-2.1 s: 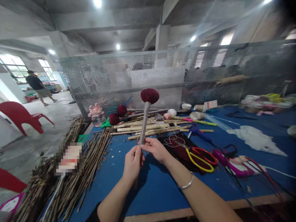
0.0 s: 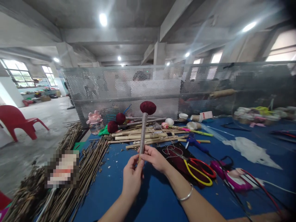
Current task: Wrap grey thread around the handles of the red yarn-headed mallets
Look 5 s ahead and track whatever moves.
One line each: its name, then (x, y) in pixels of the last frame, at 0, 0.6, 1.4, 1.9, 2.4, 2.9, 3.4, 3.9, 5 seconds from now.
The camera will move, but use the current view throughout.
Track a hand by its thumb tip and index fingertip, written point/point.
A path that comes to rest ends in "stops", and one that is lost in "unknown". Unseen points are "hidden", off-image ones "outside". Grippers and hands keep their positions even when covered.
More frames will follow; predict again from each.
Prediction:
red yarn-headed mallet with grey thread-wrapped handle: (142, 143) (141, 144) (138, 153) (138, 149) (140, 145) (144, 145) (144, 145) (143, 144) (144, 142)
left hand: (144, 159)/(143, 156) (143, 159)/(142, 157) (138, 158)/(139, 163) (137, 156)/(140, 163) (141, 159)/(139, 156) (148, 157)/(145, 158) (147, 165)/(145, 163) (147, 163)/(142, 163) (145, 168)/(143, 168)
right hand: (140, 156)/(140, 153) (139, 154)/(138, 153) (137, 159)/(136, 159) (137, 158)/(136, 156) (139, 156)/(137, 153) (141, 152)/(141, 150) (139, 154)/(140, 151) (140, 154)/(140, 150) (138, 157)/(140, 153)

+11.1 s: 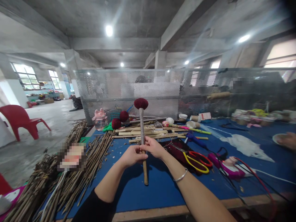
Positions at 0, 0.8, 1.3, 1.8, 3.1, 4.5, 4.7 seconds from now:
left hand: (150, 157)/(146, 155) (140, 145)/(143, 153) (137, 143)/(139, 149) (138, 144)/(139, 149) (138, 141)/(136, 147) (137, 143)/(140, 144) (138, 143)/(141, 144)
right hand: (139, 147)/(141, 143) (138, 144)/(139, 145) (145, 138)/(142, 140) (137, 147)/(141, 149) (139, 144)/(141, 150) (137, 145)/(140, 147) (138, 143)/(140, 146)

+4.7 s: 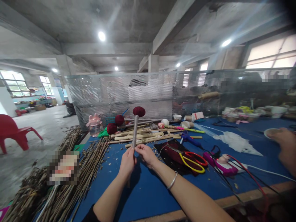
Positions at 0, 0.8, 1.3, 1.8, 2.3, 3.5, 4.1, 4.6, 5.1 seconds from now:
red yarn-headed mallet with grey thread-wrapped handle: (134, 141) (136, 140) (136, 144) (135, 141) (138, 143) (140, 141) (138, 141) (139, 144) (139, 145)
left hand: (134, 148)/(137, 148) (136, 146)/(136, 149) (137, 148)/(138, 153) (136, 146)/(137, 154) (138, 146)/(138, 151) (144, 156)/(143, 157) (142, 155)/(139, 155) (144, 157)/(139, 158) (145, 158)/(140, 159)

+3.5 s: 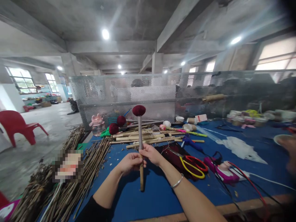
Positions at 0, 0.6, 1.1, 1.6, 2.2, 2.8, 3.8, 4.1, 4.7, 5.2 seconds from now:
red yarn-headed mallet with grey thread-wrapped handle: (141, 144) (139, 143) (140, 146) (139, 147) (140, 150) (140, 149) (141, 151) (140, 151) (141, 150) (142, 143)
right hand: (139, 151)/(140, 151) (137, 150)/(138, 149) (138, 153)/(139, 152) (138, 154)/(138, 152) (137, 157)/(139, 155) (139, 155)/(140, 153) (138, 155)/(141, 154) (137, 157)/(139, 154) (138, 155)/(140, 153) (140, 150)/(140, 149)

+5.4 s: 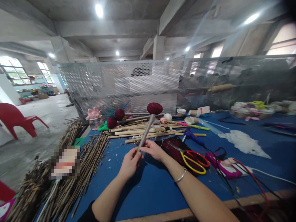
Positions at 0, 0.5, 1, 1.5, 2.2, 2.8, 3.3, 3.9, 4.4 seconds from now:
red yarn-headed mallet with grey thread-wrapped handle: (143, 140) (138, 136) (132, 135) (136, 137) (142, 141) (142, 142) (141, 145) (141, 147) (142, 144)
left hand: (142, 152)/(143, 150) (136, 147)/(137, 151) (131, 144)/(133, 148) (134, 146)/(135, 149) (144, 153)/(140, 152) (145, 158)/(142, 158) (145, 161)/(142, 160) stops
right hand: (140, 149)/(140, 147) (141, 152)/(143, 153) (137, 151)/(138, 144) (135, 148)/(136, 150) (139, 148)/(140, 147) (139, 149)/(140, 149) stops

